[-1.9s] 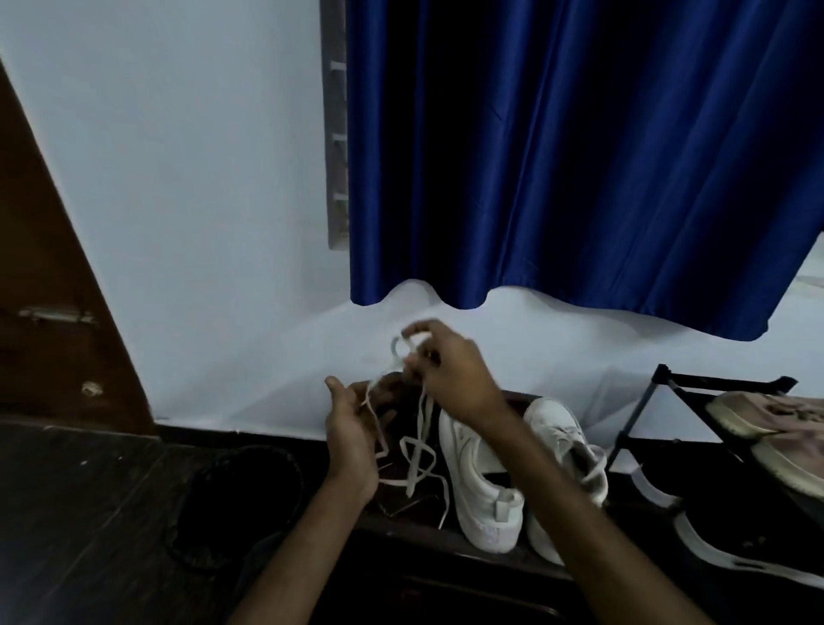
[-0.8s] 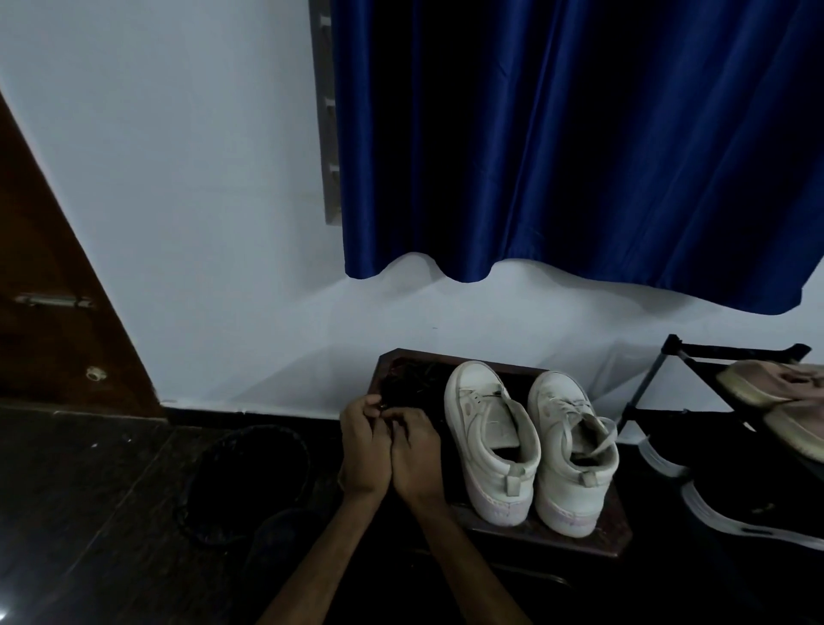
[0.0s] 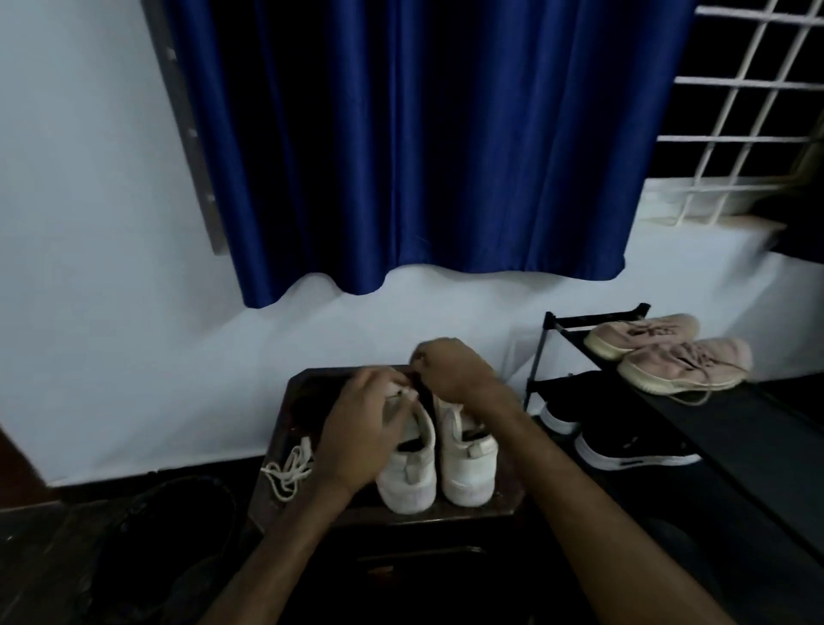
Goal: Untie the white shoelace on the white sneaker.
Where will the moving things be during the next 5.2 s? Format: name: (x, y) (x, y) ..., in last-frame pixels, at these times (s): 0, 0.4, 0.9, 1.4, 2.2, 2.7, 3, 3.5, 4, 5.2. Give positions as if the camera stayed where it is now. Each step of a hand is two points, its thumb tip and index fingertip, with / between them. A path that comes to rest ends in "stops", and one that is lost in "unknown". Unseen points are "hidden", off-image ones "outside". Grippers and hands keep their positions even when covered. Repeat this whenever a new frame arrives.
white shoelace of the sneaker: (462, 396) (458, 395) (462, 406) (467, 385) (475, 396) (467, 396) (468, 392) (463, 393) (473, 394) (480, 391)
left hand: (411, 391)/(408, 387) (462, 417)/(467, 405) (460, 379)/(453, 393) (377, 294)/(380, 327) (471, 404)/(473, 384) (476, 398)/(471, 397) (465, 389)/(461, 387) (449, 379)/(457, 374) (481, 391)/(474, 389) (482, 376)/(484, 366)
right hand: (419, 363)/(416, 361) (466, 430)/(461, 389) (478, 417)/(470, 407) (503, 228)/(498, 252) (490, 396)/(469, 387) (483, 399)/(466, 390) (485, 401)/(471, 387) (482, 402)/(469, 387) (472, 398)/(463, 389) (483, 403)/(466, 387)

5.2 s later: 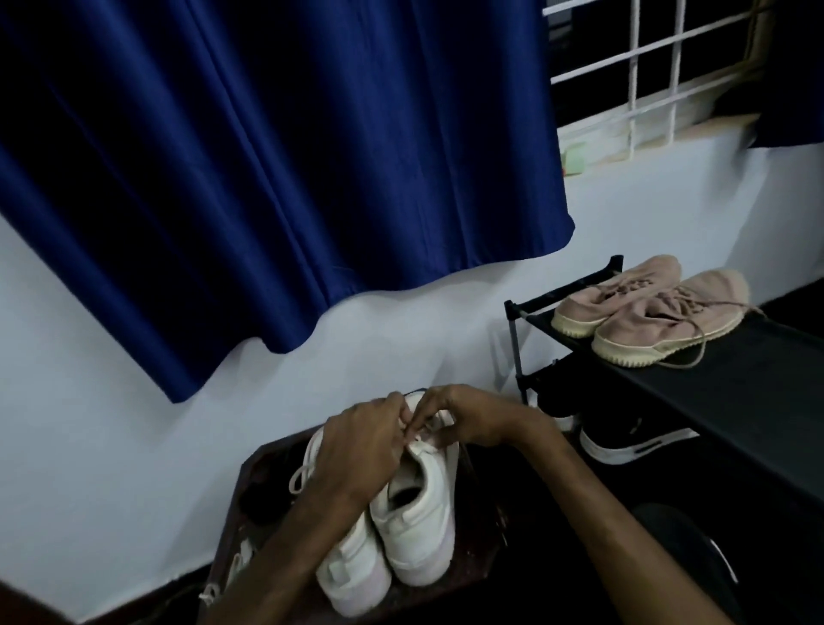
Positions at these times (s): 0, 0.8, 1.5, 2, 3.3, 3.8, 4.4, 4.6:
white sneaker: (415, 496) (414, 489) (412, 484) (407, 487) (387, 500) (384, 514) stops
white shoelace of the sneaker: (415, 436) (407, 431) (376, 424) (396, 437) (389, 436) (388, 456) (385, 443) (385, 443)
left hand: (406, 420)/(410, 406) (409, 423)/(412, 424) (301, 376)/(307, 382) (396, 434)/(410, 425) (387, 489)/(392, 480) (410, 491)/(392, 421) (410, 494)/(376, 415) (408, 489)/(372, 418)
right hand: (426, 446)/(402, 433) (418, 423)/(406, 431) (420, 429)/(404, 426) (409, 427)/(403, 432) (404, 441)/(406, 447) (404, 456)/(401, 457) (403, 450)/(392, 440) (403, 448)/(398, 451)

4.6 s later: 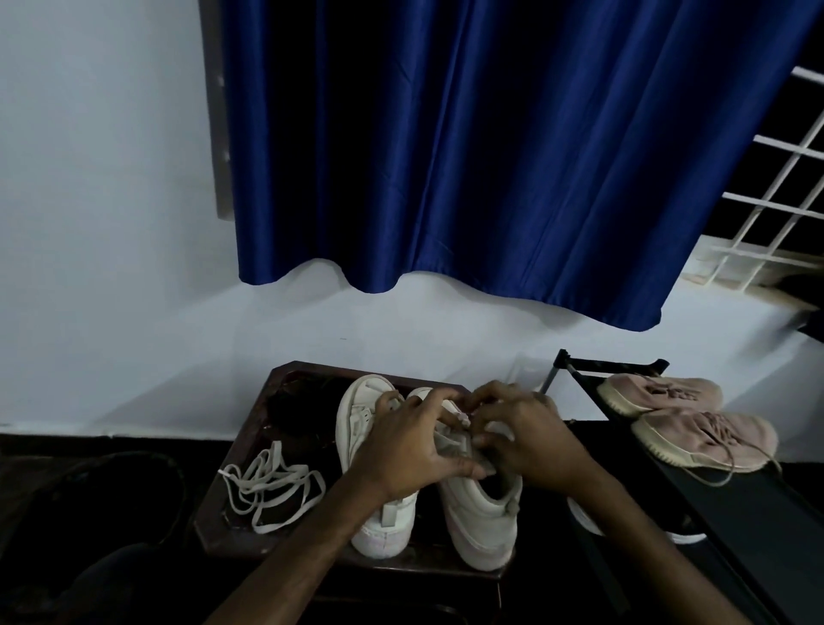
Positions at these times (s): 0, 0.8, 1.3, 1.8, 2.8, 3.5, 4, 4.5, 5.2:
white sneaker: (475, 487) (477, 487) (474, 486) (475, 485) (451, 497) (455, 492) (453, 494) (446, 486) (448, 485)
white shoelace of the sneaker: (461, 421) (463, 422) (489, 415) (482, 419) (459, 429) (464, 434) (464, 431) (448, 418) (469, 429)
left hand: (497, 473)/(470, 396) (496, 473)/(469, 390) (497, 473)/(466, 390) (497, 471)/(470, 395) (459, 445)/(463, 415) (456, 444)/(472, 433) (464, 434)/(466, 427) (437, 402)/(431, 404) (466, 418)/(451, 416)
right hand: (477, 434)/(471, 434) (474, 453)/(465, 426) (534, 385)/(534, 374) (519, 375)/(521, 379) (472, 425)/(464, 415) (473, 446)/(474, 438) (474, 427)/(469, 425) (467, 431)/(458, 420) (469, 431)/(460, 417)

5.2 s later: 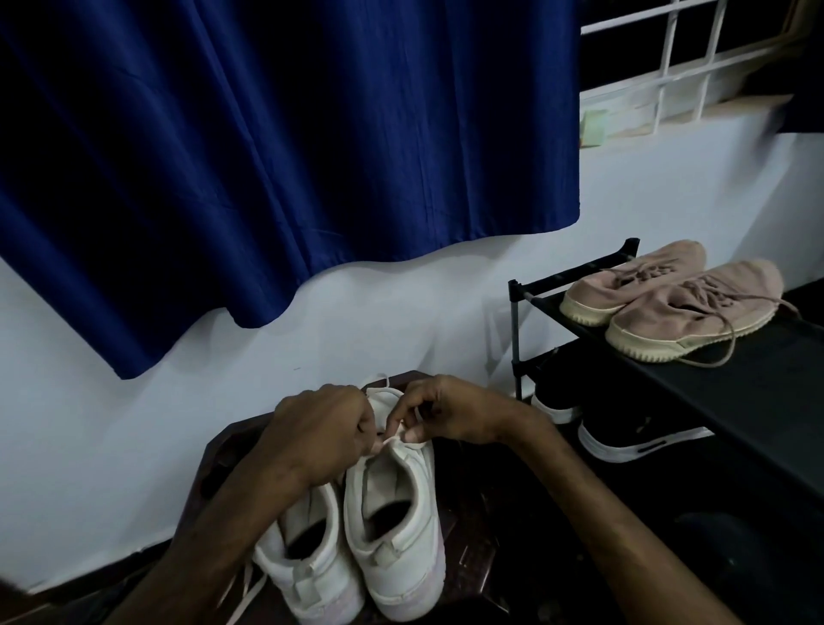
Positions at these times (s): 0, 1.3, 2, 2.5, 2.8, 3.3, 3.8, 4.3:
white sneaker: (393, 509) (393, 498) (394, 501) (394, 499) (394, 499) (389, 501) (422, 490) (411, 491)
white shoelace of the sneaker: (389, 438) (370, 421) (387, 433) (356, 436) (386, 433) (357, 431) (372, 453) (359, 442)
left hand: (380, 429)/(364, 433) (314, 378)/(331, 371) (359, 398)/(376, 395) (341, 399)/(361, 384) (379, 412)/(384, 411) (350, 434)/(365, 412) (403, 489)/(386, 427) (399, 483)/(382, 426)
right hand: (400, 436)/(385, 423) (405, 428)/(387, 417) (403, 431)/(385, 418) (401, 434)/(385, 423) (400, 436)/(387, 424) (363, 422)/(381, 438) (407, 440)/(393, 443) (389, 413)/(368, 416)

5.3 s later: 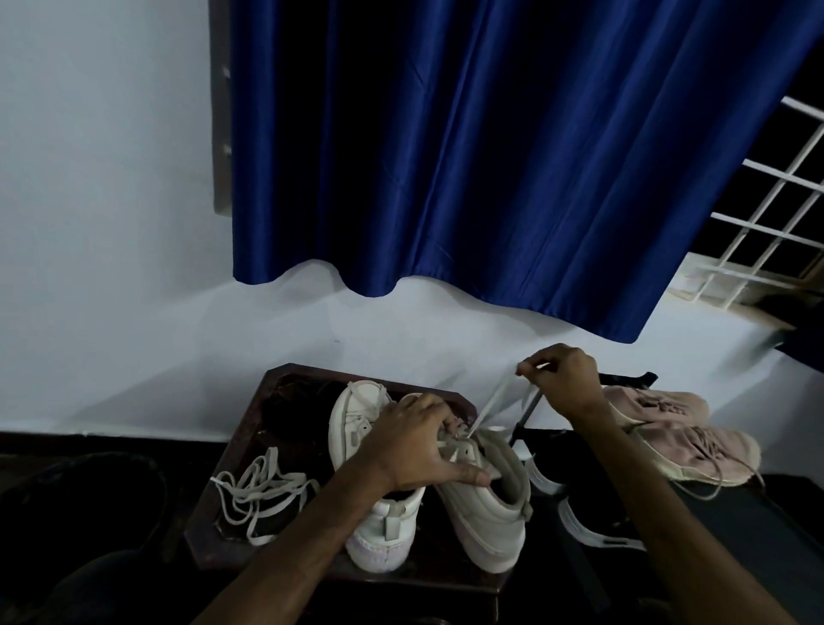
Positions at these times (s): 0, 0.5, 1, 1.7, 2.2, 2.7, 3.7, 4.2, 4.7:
white sneaker: (482, 490) (483, 489) (483, 488) (461, 500) (465, 510) (462, 500) stops
white shoelace of the sneaker: (483, 415) (462, 420) (501, 394) (466, 435) (477, 443) (467, 430) (449, 424) (457, 422) (491, 454)
left hand: (486, 480)/(452, 434) (488, 477)/(454, 432) (488, 481)/(452, 435) (455, 436)/(456, 428) (458, 442)/(469, 432) (451, 395)/(443, 403) (432, 380)/(442, 376) (435, 373)/(445, 375) (473, 430)/(480, 429)
right hand: (523, 364)/(521, 368) (482, 399)/(468, 381) (521, 332)/(521, 335) (474, 396)/(462, 388) (476, 457)/(465, 426) (462, 441)/(455, 426) (462, 444)/(455, 428) (464, 443)/(456, 429) (463, 446)/(462, 428)

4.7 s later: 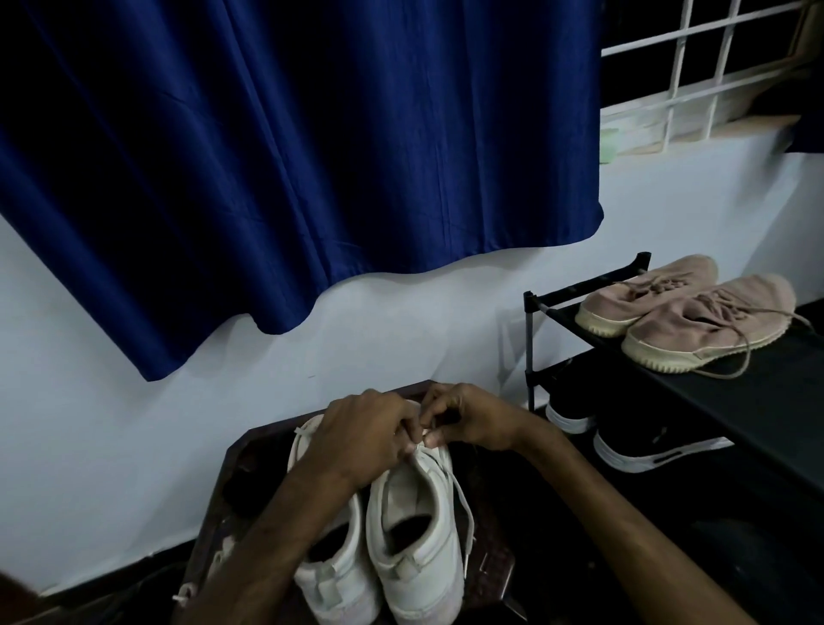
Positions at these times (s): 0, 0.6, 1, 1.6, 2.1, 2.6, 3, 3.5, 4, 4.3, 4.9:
white sneaker: (415, 518) (412, 515) (411, 518) (409, 516) (402, 522) stops
white shoelace of the sneaker: (431, 454) (368, 433) (412, 446) (373, 450) (377, 447) (405, 441) (388, 441) (424, 409) (389, 440) (389, 441) (382, 442)
left hand: (412, 432)/(422, 426) (287, 386)/(291, 383) (411, 439)/(410, 429) (354, 430)/(346, 423) (378, 485)/(387, 440) (398, 484)/(388, 447) (397, 487)/(383, 442) stops
right hand: (422, 447)/(409, 430) (420, 444)/(407, 433) (421, 445)/(405, 430) (414, 425)/(408, 431) (401, 451)/(400, 452) (411, 431)/(406, 430) (398, 428)/(396, 433) (443, 351)/(447, 351) (396, 442)/(397, 442) (400, 445)/(401, 449) (401, 446)/(393, 454)

